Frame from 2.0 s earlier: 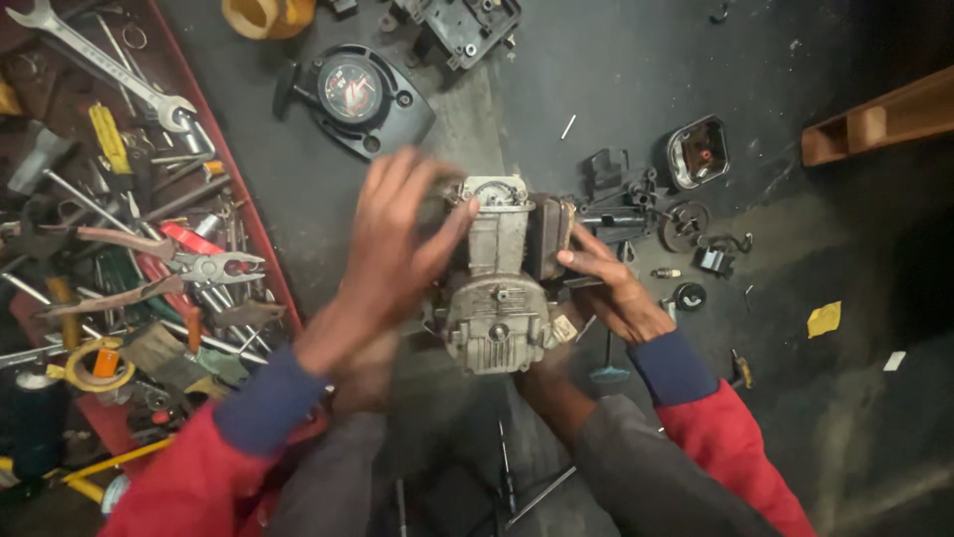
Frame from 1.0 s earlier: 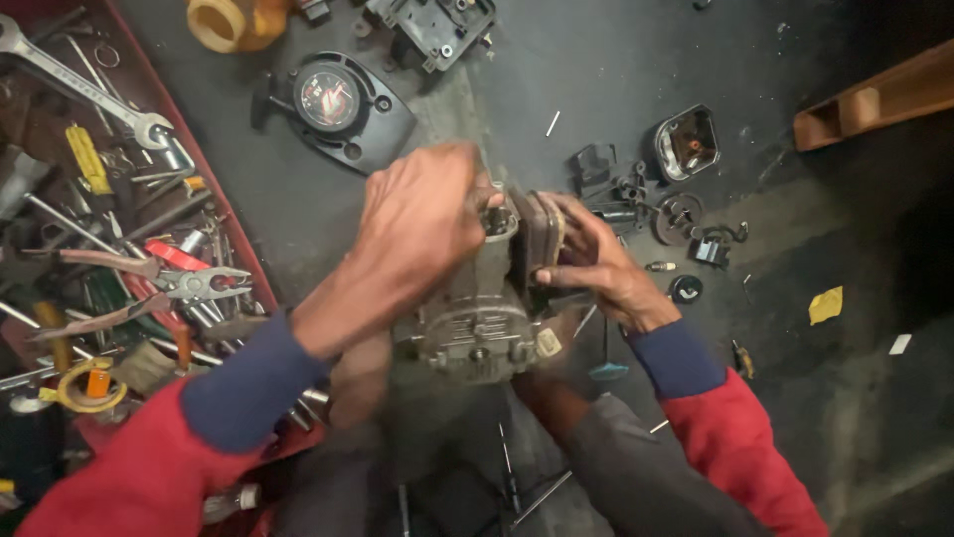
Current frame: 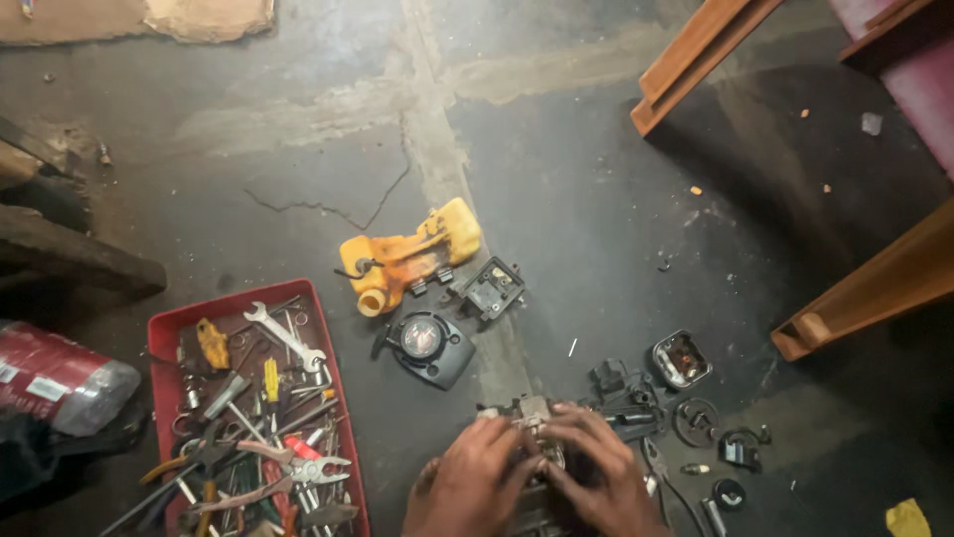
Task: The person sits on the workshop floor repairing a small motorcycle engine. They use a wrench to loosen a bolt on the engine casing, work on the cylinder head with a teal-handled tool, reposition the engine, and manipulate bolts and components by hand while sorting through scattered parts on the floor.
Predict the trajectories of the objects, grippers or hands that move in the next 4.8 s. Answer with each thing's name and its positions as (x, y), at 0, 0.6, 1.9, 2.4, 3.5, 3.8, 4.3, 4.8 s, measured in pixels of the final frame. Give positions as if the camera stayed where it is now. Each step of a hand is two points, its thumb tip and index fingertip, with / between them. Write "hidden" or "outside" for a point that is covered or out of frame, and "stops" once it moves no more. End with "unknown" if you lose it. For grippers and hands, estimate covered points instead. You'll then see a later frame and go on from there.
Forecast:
small grey metal engine block: (525, 455) (540, 470) (550, 481) (555, 479) (545, 474) (543, 477) (539, 477) (545, 454)
left hand: (534, 466)/(527, 436) (535, 496)/(534, 476) (529, 481)/(527, 463) outside/(567, 497) outside/(555, 487) outside/(555, 497) outside/(557, 528) outside/(551, 506)
right hand: (548, 465)/(548, 430) (572, 498)/(568, 474) outside/(587, 513) outside/(588, 512) outside/(585, 517) outside/(590, 529) outside/(583, 535) outside/(577, 506)

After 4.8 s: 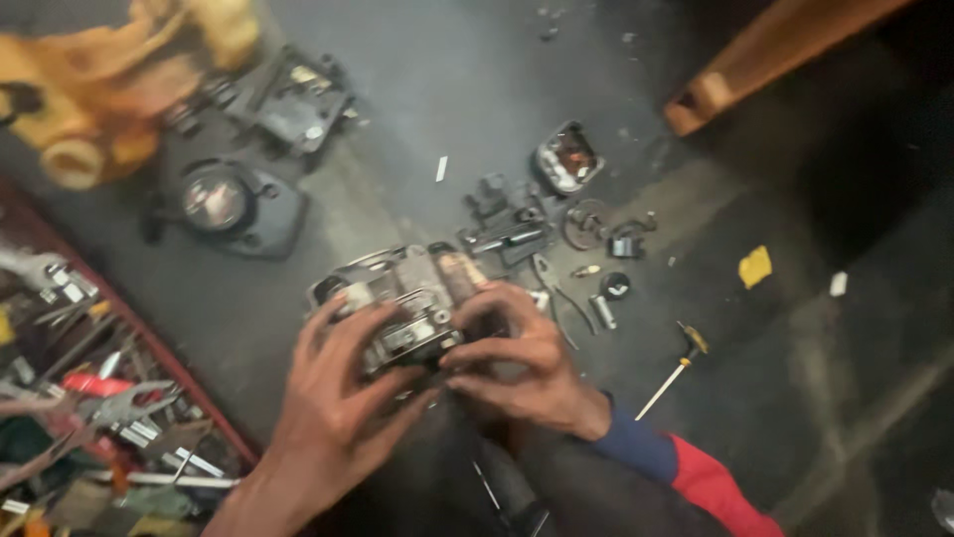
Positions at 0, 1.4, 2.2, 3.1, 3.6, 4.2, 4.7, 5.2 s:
small round black ribbed cap: (616, 283) (574, 323) (435, 372) (440, 367) hidden hidden hidden hidden
left hand: (423, 402)/(417, 367) (400, 429)/(436, 393) (408, 433)/(438, 402) (421, 422)/(439, 382) (432, 411)/(445, 364) (416, 416)/(446, 369) (424, 395)/(440, 382) (424, 408)/(432, 387)
right hand: (453, 388)/(447, 359) (594, 342)/(600, 325) (481, 378)/(476, 347) (471, 399)/(472, 358) (465, 390)/(468, 370) (470, 376)/(490, 359) (478, 377)/(477, 354) (482, 387)/(476, 366)

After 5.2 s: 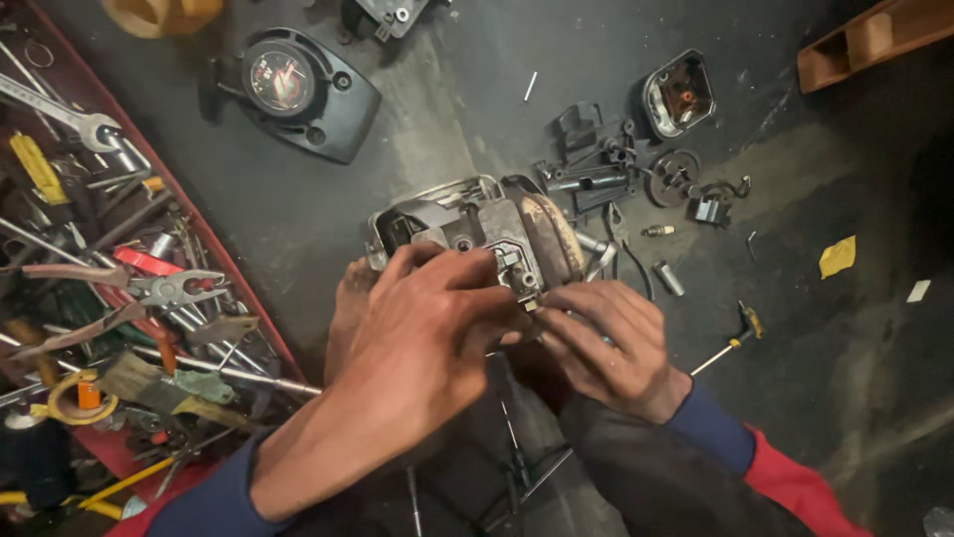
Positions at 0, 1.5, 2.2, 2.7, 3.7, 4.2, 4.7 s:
left hand: (495, 342)/(508, 322) (516, 322)/(541, 292) (503, 339)/(516, 302) (496, 339)/(511, 315) (499, 363)/(506, 327) (503, 366)/(498, 329) (482, 353)/(492, 327)
right hand: (547, 330)/(549, 308) (563, 305)/(570, 283) (567, 326)/(547, 295) (578, 333)/(554, 316) (547, 357)/(548, 325) (541, 348)/(537, 314) (557, 350)/(525, 328)

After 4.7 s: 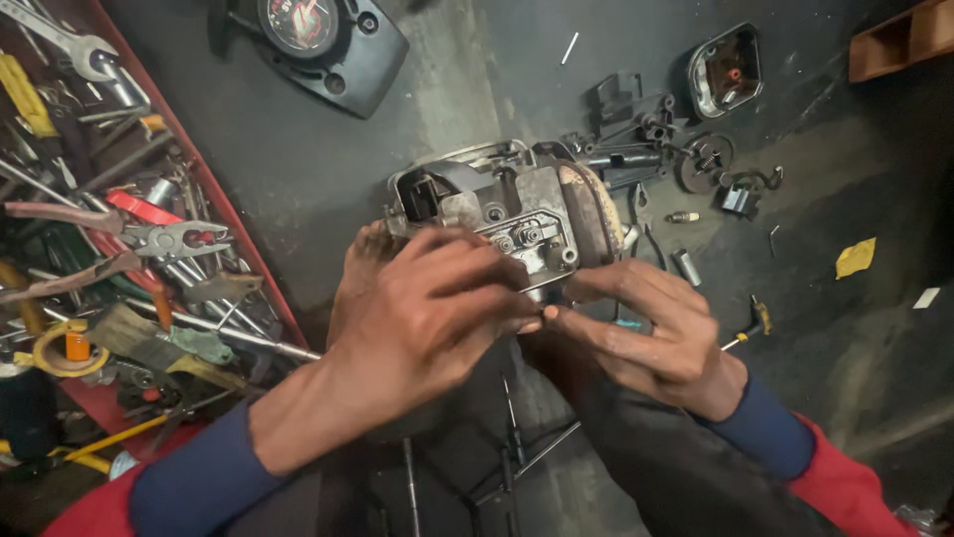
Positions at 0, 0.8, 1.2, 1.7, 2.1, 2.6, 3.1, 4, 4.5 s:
small grey metal engine block: (507, 221) (504, 224) (506, 232) (506, 240) (509, 246) (514, 231) (512, 229) (509, 211) (509, 202)
small round black ribbed cap: (547, 301) hidden hidden hidden hidden hidden hidden (549, 285) (547, 272)
left hand: (507, 330)/(522, 303) (541, 331)/(532, 261) (526, 354)/(535, 224) (521, 355)/(540, 246) (501, 362)/(537, 257) (505, 330)/(540, 230) (533, 334)/(553, 227) (519, 321)/(520, 280) (514, 325)/(522, 281)
right hand: (583, 331)/(554, 306) (566, 334)/(564, 302) (547, 357)/(559, 311) (544, 353)/(557, 321) (535, 357)/(539, 332) (551, 332)/(549, 311) (547, 345)/(556, 323) (567, 307)/(564, 289) (580, 309)/(569, 276)

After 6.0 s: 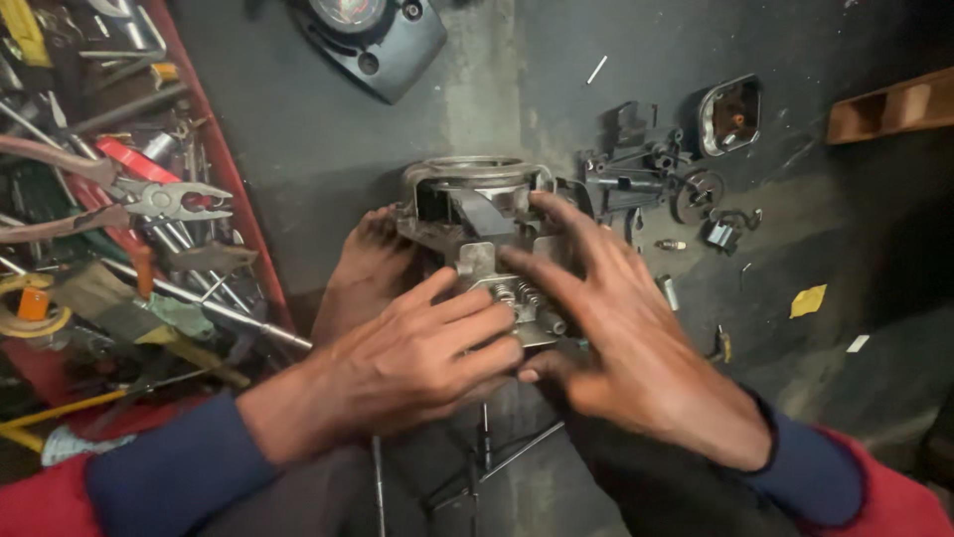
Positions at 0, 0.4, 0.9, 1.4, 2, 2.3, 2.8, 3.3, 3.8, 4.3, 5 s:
left hand: (491, 391)/(509, 353) (481, 392)/(491, 358) (474, 381)/(481, 352) (476, 378)/(491, 352) (473, 353)/(497, 304) (461, 355)/(518, 271) (463, 345)/(518, 260) (487, 363)/(494, 330) (448, 401)/(464, 372) (453, 375)/(477, 345) (454, 349)/(474, 337)
right hand: (529, 378)/(506, 252) (526, 375)/(513, 265) (518, 375)/(512, 266) (521, 370)/(510, 265) (518, 368)/(508, 264) (505, 371)/(511, 256) (508, 363)/(514, 253) (520, 360)/(509, 262) (520, 353)/(513, 265) (514, 334)/(510, 246) (501, 341)/(508, 243)

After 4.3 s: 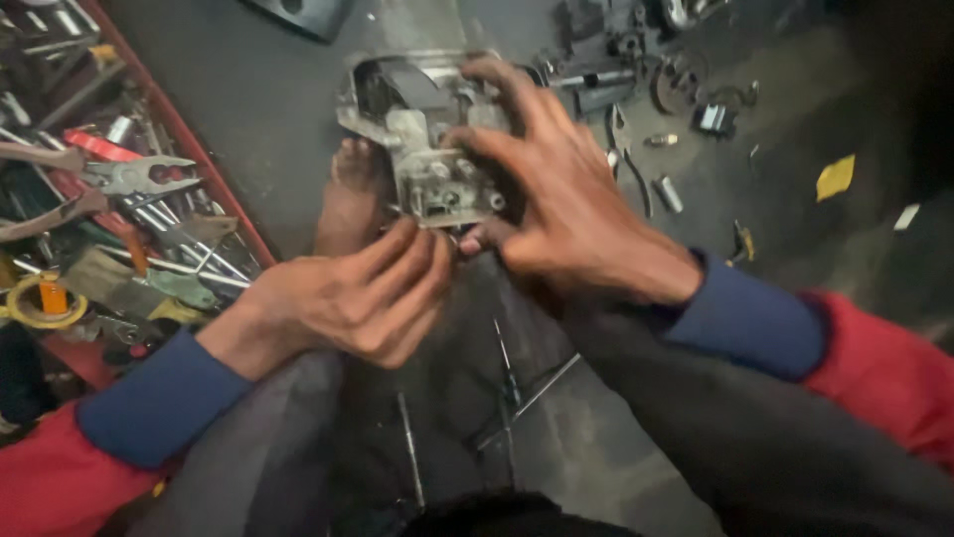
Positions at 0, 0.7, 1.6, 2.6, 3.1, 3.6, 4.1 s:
small grey metal engine block: (440, 142) (439, 131) (442, 129) (451, 127) (451, 125) (450, 112) (453, 115)
left hand: (423, 282)/(439, 246) (421, 257)/(436, 241) (438, 253)/(447, 234) (442, 260)/(448, 233) (453, 271)/(453, 231) (454, 250)/(465, 222) (449, 220)/(472, 116)
right hand: (481, 236)/(453, 142) (468, 244)/(451, 140) (486, 253)/(479, 191) (503, 245)/(495, 217) (511, 242)/(495, 212) (522, 227)/(502, 196) (518, 228)/(509, 193)

